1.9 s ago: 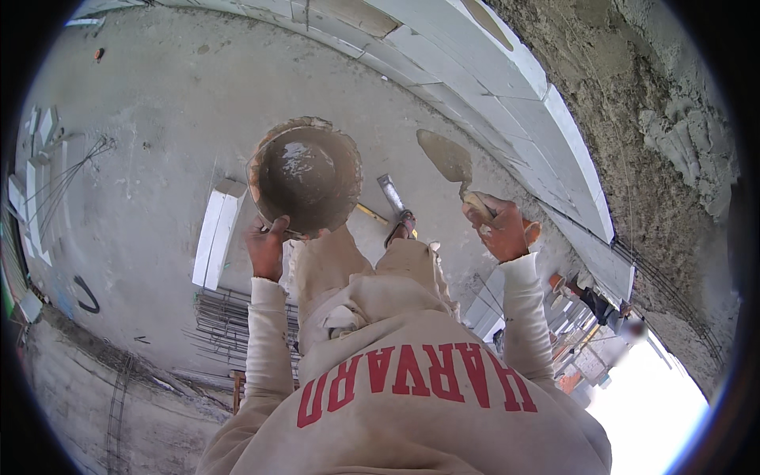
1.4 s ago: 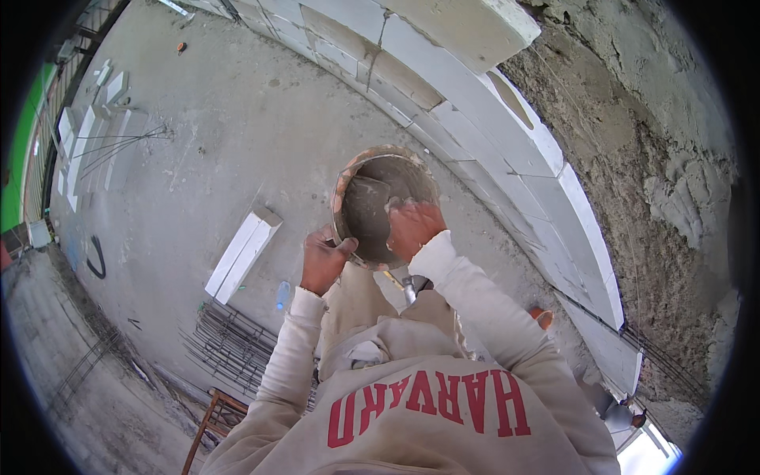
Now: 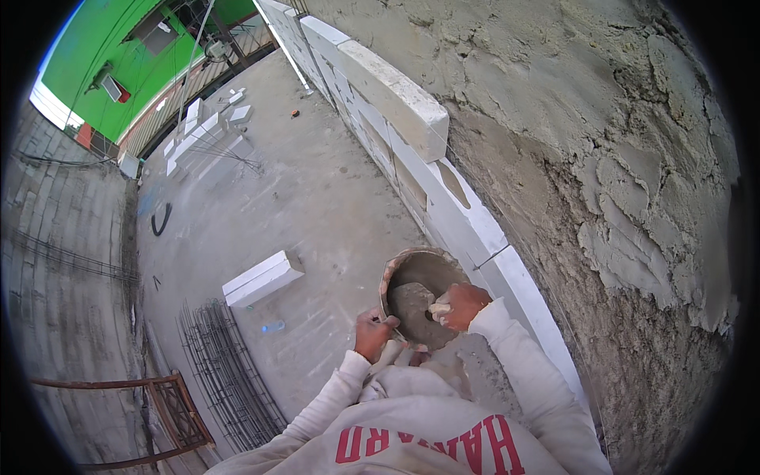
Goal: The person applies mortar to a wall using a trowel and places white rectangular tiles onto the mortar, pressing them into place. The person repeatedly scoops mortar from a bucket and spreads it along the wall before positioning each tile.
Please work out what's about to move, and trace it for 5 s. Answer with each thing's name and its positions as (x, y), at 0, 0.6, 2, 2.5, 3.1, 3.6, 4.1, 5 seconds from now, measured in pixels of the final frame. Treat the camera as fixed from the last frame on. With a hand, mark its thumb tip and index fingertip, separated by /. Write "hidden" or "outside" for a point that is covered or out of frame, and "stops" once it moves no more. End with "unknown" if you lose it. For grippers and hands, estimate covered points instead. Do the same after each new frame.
orange mortar bucket: (423, 297) (401, 265) (348, 248) (382, 245) (383, 261) (388, 276) (450, 269) (434, 283)
wooden-handled trowel: (420, 305) (404, 294) (396, 242) (405, 263) (494, 212) (531, 287) (482, 276) (562, 342)
left hand: (396, 319)/(399, 315) (378, 291)/(381, 289) (335, 268)/(340, 262) (358, 270)/(360, 268) (363, 290)/(363, 288) (363, 303)/(363, 299) (420, 293)/(421, 291) (402, 304)/(403, 303)
right hand: (439, 319)/(450, 305) (420, 312)/(427, 297) (394, 267)/(402, 252) (415, 275)/(423, 290) (496, 240)/(509, 237) (532, 315)/(545, 309) (483, 310)/(494, 299) (555, 369)/(564, 366)

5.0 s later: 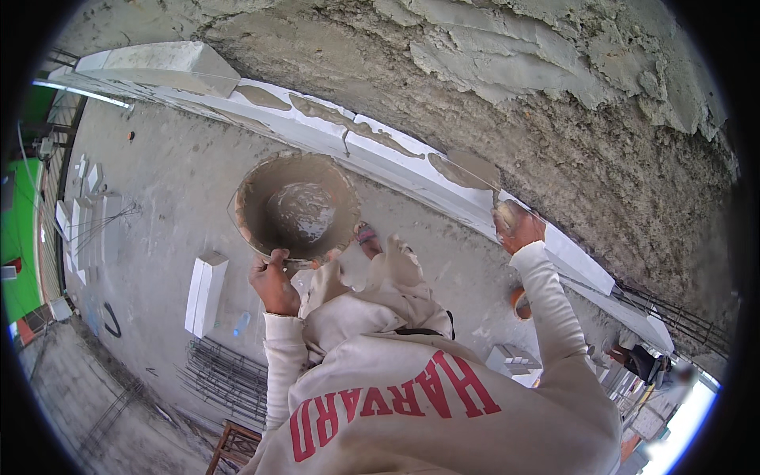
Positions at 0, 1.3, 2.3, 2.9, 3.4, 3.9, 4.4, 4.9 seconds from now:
orange mortar bucket: (298, 209) (238, 246) (326, 210) (230, 202) (158, 237) (177, 212) (201, 183) (178, 211)
wooden-handled trowel: (484, 180) (445, 163) (343, 197) (278, 115) (255, 115) (212, 196) (227, 183) (250, 87)
left hand: (282, 252)/(282, 250) (232, 286)/(230, 283) (307, 261)/(307, 256) (211, 239)/(210, 237) (150, 265)/(148, 261) (159, 240)/(159, 239) (172, 213)/(170, 213) (157, 240)/(157, 235)
right hand: (493, 214)/(503, 205) (451, 175)/(480, 187) (363, 224)/(366, 208) (258, 147)/(266, 141) (199, 133)/(213, 130) (199, 221)/(201, 204) (205, 202)/(212, 205) (199, 113)/(215, 108)

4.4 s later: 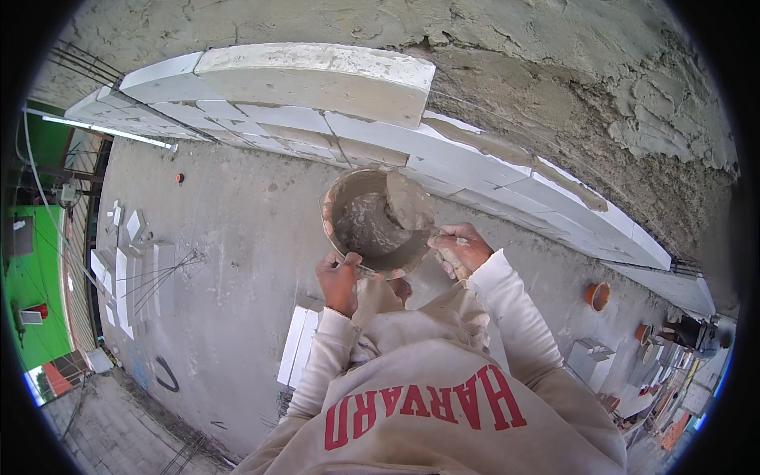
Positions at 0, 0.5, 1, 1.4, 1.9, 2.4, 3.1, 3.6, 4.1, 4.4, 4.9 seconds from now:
orange mortar bucket: (376, 221) (338, 255) (344, 260) (378, 251) (415, 235) (424, 235) stops
wooden-handled trowel: (422, 220) (415, 119) (476, 154) (579, 194) (458, 234) (420, 241) (420, 241) (420, 241) hidden hidden hidden
yellow-handled hammer: hidden hidden hidden (436, 316) (436, 316) (436, 316) (430, 332) (408, 260) (310, 151) (289, 124) (286, 121)
left hand: (355, 257)/(354, 257) (323, 292)/(321, 286) (333, 295)/(332, 291) (364, 281)/(364, 276) (412, 245)/(408, 249) (409, 270)/(401, 272) (376, 314)/(382, 318) (310, 320)/(308, 318) (284, 67)/(278, 57) (298, 58)/(290, 55) (300, 61)/(294, 59)
right hand: (434, 241)/(435, 244) (385, 141)/(400, 138) (481, 198)/(490, 173) (572, 232)/(579, 213) (468, 252)/(469, 241) (445, 291)/(445, 287) (429, 336)/(435, 338) (410, 272)/(417, 273) (306, 154)/(316, 151) (278, 123)/(287, 124) (271, 120)/(280, 122)

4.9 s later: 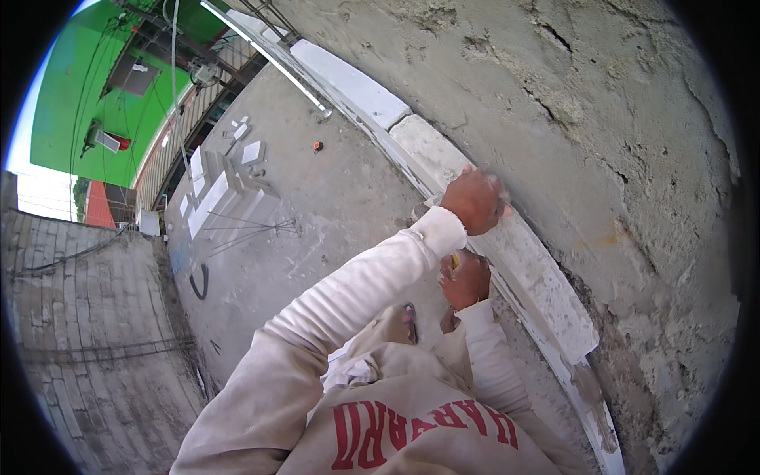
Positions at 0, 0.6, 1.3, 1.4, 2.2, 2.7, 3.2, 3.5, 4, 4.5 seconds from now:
yellow-handled hammer: (452, 260) (407, 216) (485, 307) (476, 309) (394, 227) (418, 204) (421, 208) (419, 228) (450, 295) (511, 346)
left hand: (502, 211)/(498, 196) (502, 211)/(499, 195) (495, 204)/(486, 185) (497, 204)/(489, 186) (498, 211)/(493, 197) (508, 210)/(500, 197) (507, 212)/(502, 201) (509, 215)/(502, 192) (505, 207)/(492, 187) (496, 202)/(481, 175)
right hand: (440, 259)/(446, 259) (424, 251)/(433, 242) (486, 328)/(489, 319) (479, 325)/(484, 316) (410, 248)/(419, 228) (414, 230)/(424, 221) (421, 232)/(432, 220) (435, 260)/(444, 238) (457, 311)/(461, 309) (511, 362)/(517, 351)

